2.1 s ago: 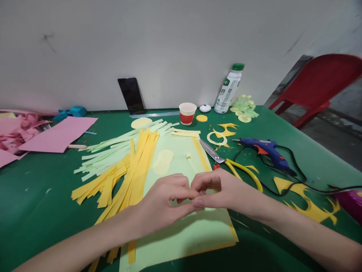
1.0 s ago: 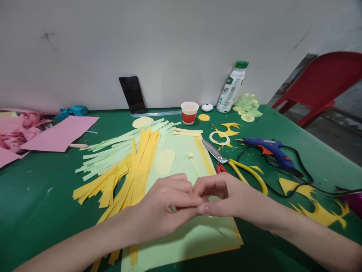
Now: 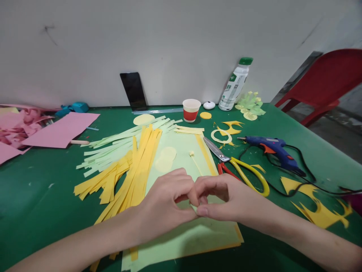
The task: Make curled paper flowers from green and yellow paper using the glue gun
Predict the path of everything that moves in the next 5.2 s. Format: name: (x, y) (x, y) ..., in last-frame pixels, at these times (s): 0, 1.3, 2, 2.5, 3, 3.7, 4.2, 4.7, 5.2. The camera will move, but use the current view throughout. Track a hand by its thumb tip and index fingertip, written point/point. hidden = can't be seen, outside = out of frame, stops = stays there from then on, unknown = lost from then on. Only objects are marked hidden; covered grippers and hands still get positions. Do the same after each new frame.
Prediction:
light green paper strip: (195, 209) (196, 207) (197, 206) (202, 211) (203, 214) (202, 210) (211, 201) (208, 195) (220, 209)
left hand: (207, 206)/(192, 214) (209, 208)/(201, 216) (196, 197)/(194, 210) (203, 207)/(204, 213) (208, 216)/(208, 223) (206, 206)/(207, 213) (206, 202)/(205, 212) (211, 208)/(204, 214) (209, 204)/(198, 205)
right hand: (193, 215)/(199, 212) (197, 216)/(200, 213) (195, 214)/(196, 211) (204, 222)/(200, 213) (204, 227)/(206, 222) (199, 218)/(199, 213) (207, 212)/(198, 188) (210, 227)/(194, 182) (212, 226)/(235, 215)

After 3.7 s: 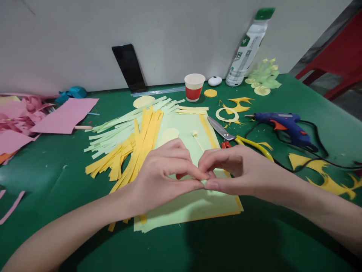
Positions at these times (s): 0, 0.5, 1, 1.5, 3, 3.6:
light green paper strip: (204, 182) (212, 173) (210, 167) (221, 180) (227, 165) (219, 141)
left hand: (208, 178)/(208, 184) (207, 174)/(206, 183) (212, 179)/(205, 184) (211, 176)/(199, 177) (184, 145)/(174, 146) (179, 141)/(169, 142)
right hand: (200, 188)/(200, 185) (208, 183)/(200, 162) (211, 196)/(196, 156) (213, 195)/(237, 185) (245, 144)/(245, 163) (245, 141)/(260, 154)

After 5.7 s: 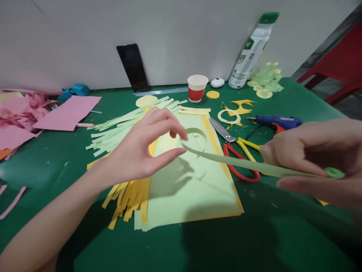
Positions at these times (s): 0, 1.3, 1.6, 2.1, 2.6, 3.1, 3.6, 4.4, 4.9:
light green paper strip: (238, 162) (217, 181) (220, 179) (225, 171) (198, 160) (214, 183) (226, 171) (210, 181) (220, 187)
left hand: (185, 149)/(187, 145) (205, 177)/(202, 185) (201, 174)/(197, 182) (191, 167)/(188, 174) (191, 166)/(187, 172) (196, 186)/(199, 199) (194, 158)/(204, 144) (212, 173)/(212, 174) (222, 196)/(222, 199)
right hand: (259, 183)/(311, 179) (224, 188)/(231, 183) (230, 186)/(252, 188) (255, 172)/(292, 180) (249, 159)/(245, 154) (226, 183)/(232, 186) (235, 182)/(245, 184) (219, 176)/(219, 158) unknown

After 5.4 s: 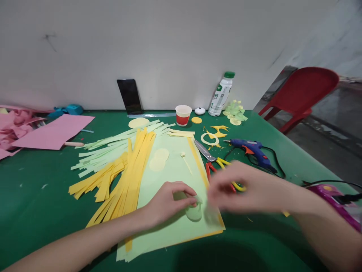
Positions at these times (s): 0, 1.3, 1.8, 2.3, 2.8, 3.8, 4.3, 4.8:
light green paper strip: (194, 209) (196, 211) (198, 207) (199, 204) (196, 200) (195, 196) (196, 196) (194, 218)
pale yellow paper flower with stem: (185, 159) (191, 172) (195, 177) (201, 180) (209, 195) (213, 198) (215, 198) (205, 182)
left hand: (197, 200)/(198, 203) (204, 204)/(206, 206) (201, 206)/(203, 208) (199, 205)/(203, 208) (197, 201)/(203, 205) (195, 199)/(199, 202) (195, 198)/(199, 203) (200, 210)/(205, 215)
right hand: (206, 187)/(207, 188) (191, 186)/(195, 186) (190, 187)/(197, 189) (190, 189)/(198, 190) (207, 201)/(202, 180) (215, 198)/(209, 195) (215, 198)/(212, 196) (202, 181)/(205, 179)

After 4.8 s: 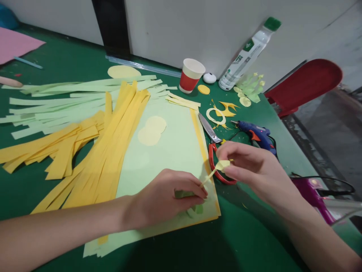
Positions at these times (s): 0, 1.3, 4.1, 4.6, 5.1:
light green paper strip: (195, 209) (206, 199) (196, 195) stops
pale yellow paper flower with stem: (217, 168) (202, 149) (196, 150) stops
blue hot glue gun: (259, 135) hidden hidden hidden (253, 159)
left hand: (204, 201)/(209, 207) (202, 185)/(206, 188) stops

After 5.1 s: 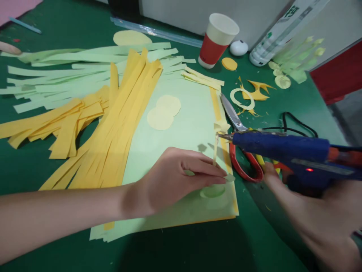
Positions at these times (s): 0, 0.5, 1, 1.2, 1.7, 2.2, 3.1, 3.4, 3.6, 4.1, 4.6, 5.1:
light green paper strip: (215, 191) (221, 191) (265, 235) (271, 240) hidden hidden hidden hidden hidden hidden hidden hidden
pale yellow paper flower with stem: (219, 136) (216, 138) (261, 140) hidden hidden hidden hidden hidden hidden hidden hidden hidden
blue hot glue gun: (294, 155) (337, 127) hidden hidden hidden hidden hidden hidden hidden hidden hidden hidden
left hand: (224, 181)/(232, 188) (226, 180)/(232, 182) (267, 214)/(298, 230) unknown
right hand: (270, 159)/(312, 146) (319, 135)/(330, 142) (303, 147)/(282, 152) unknown

